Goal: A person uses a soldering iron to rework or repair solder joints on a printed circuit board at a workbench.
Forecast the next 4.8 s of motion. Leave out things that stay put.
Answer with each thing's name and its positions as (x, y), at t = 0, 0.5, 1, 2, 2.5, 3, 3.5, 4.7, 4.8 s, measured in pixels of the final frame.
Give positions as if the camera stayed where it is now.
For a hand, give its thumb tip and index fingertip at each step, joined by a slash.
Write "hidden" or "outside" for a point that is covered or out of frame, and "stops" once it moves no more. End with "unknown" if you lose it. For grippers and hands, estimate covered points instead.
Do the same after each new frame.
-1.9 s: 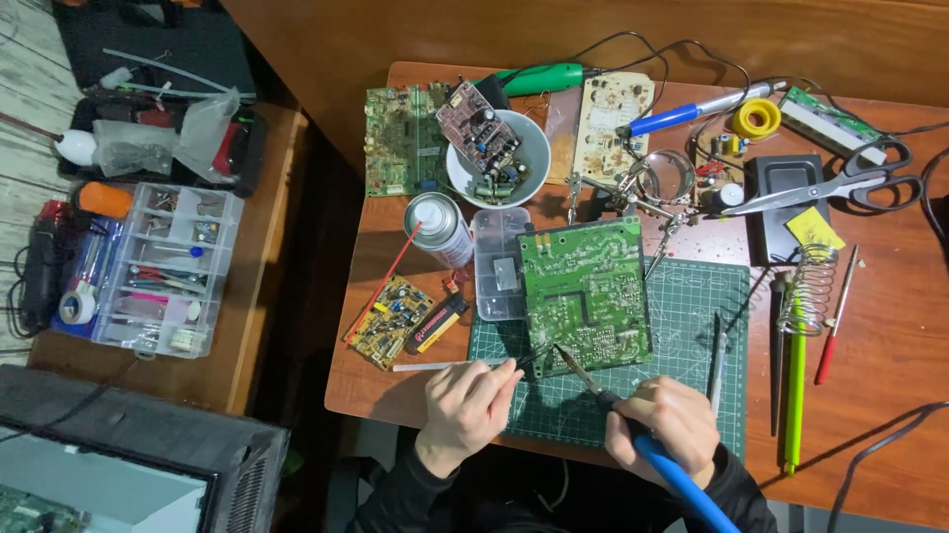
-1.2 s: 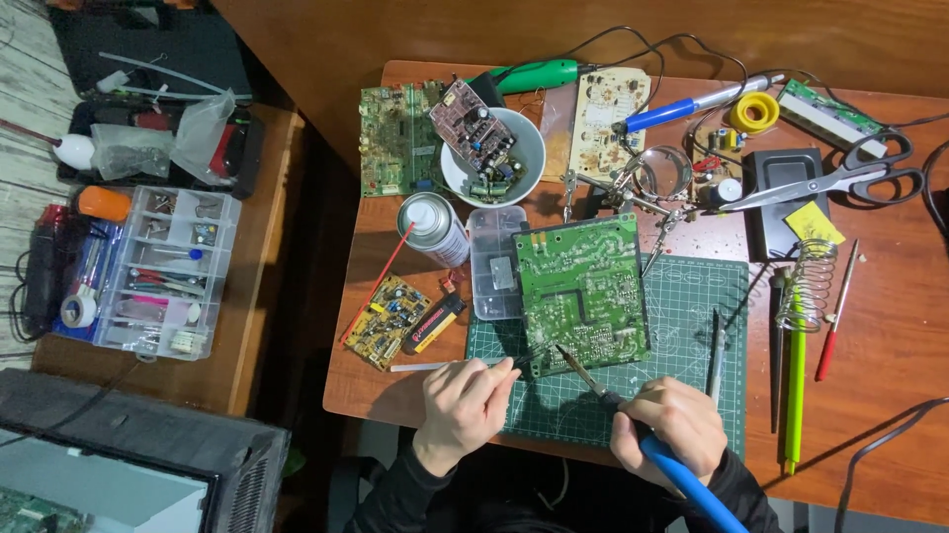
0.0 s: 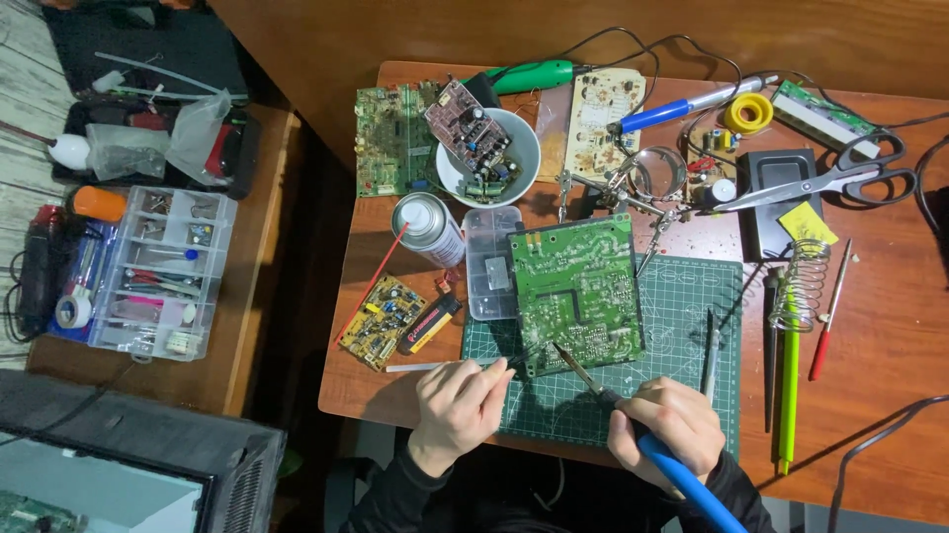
blue-handled soldering iron: (649, 446) (651, 445) (649, 447) (646, 445) (645, 443) (639, 446) (637, 444) (627, 449) (627, 449)
black tweezers: (516, 358) (520, 358) (517, 358) (521, 358) (506, 372) stops
left hand: (508, 369)/(504, 363) (509, 369)/(509, 363) (510, 370)/(508, 363) (516, 372)/(514, 363) (499, 383)/(490, 378) stops
right hand: (613, 407)/(618, 410) (614, 408)/(620, 410) (613, 409)/(616, 413) (609, 406)/(613, 407) (607, 403)/(612, 405) (604, 409)/(608, 410) (599, 407)/(607, 411) (590, 413)/(595, 417) (591, 413)/(597, 417)

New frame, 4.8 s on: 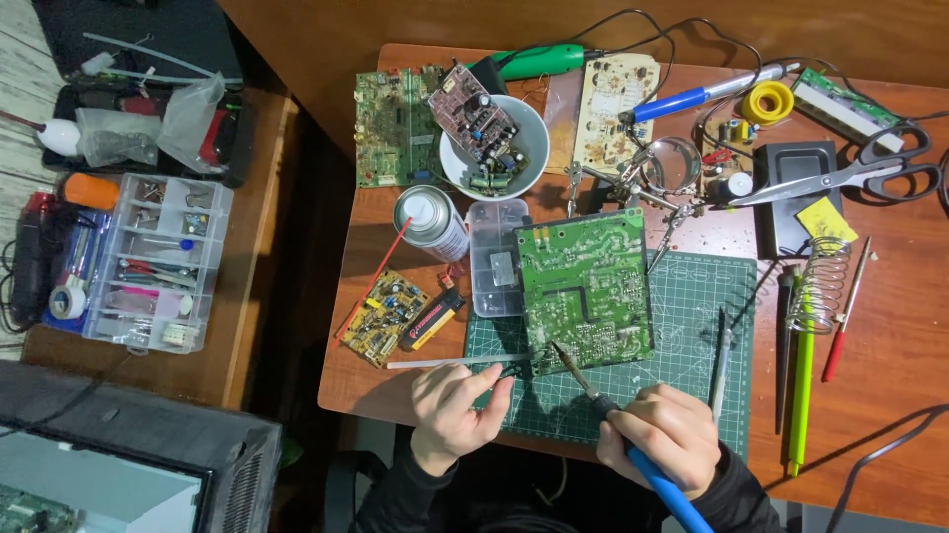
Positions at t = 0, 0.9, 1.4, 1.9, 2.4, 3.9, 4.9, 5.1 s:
blue-handled soldering iron: (638, 455) (636, 454) (684, 438) (673, 421) (658, 410) (659, 441) stops
black tweezers: (512, 369) (510, 366) (497, 338) (492, 309) (502, 311) stops
left hand: (509, 377)/(498, 370) (508, 375)/(497, 369) (475, 367)/(487, 352) (509, 356)/(514, 332) (516, 355)/(515, 335) stops
right hand: (600, 416)/(606, 420) (598, 415)/(605, 416) (659, 428)/(650, 403) (643, 408)/(652, 391) (613, 393)/(639, 381) (625, 409)/(636, 412) (620, 409)/(634, 416) (615, 406)/(632, 414)

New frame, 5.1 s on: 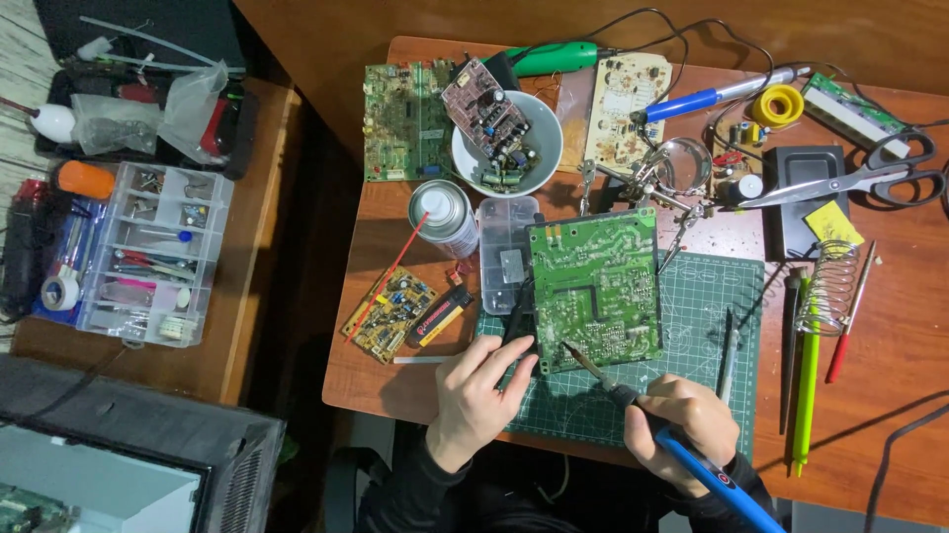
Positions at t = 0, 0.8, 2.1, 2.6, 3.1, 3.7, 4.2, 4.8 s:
left hand: (532, 355)/(529, 339) (532, 356)/(528, 342) (529, 358)/(528, 342) (530, 363)/(528, 348) (527, 362)/(526, 355) stops

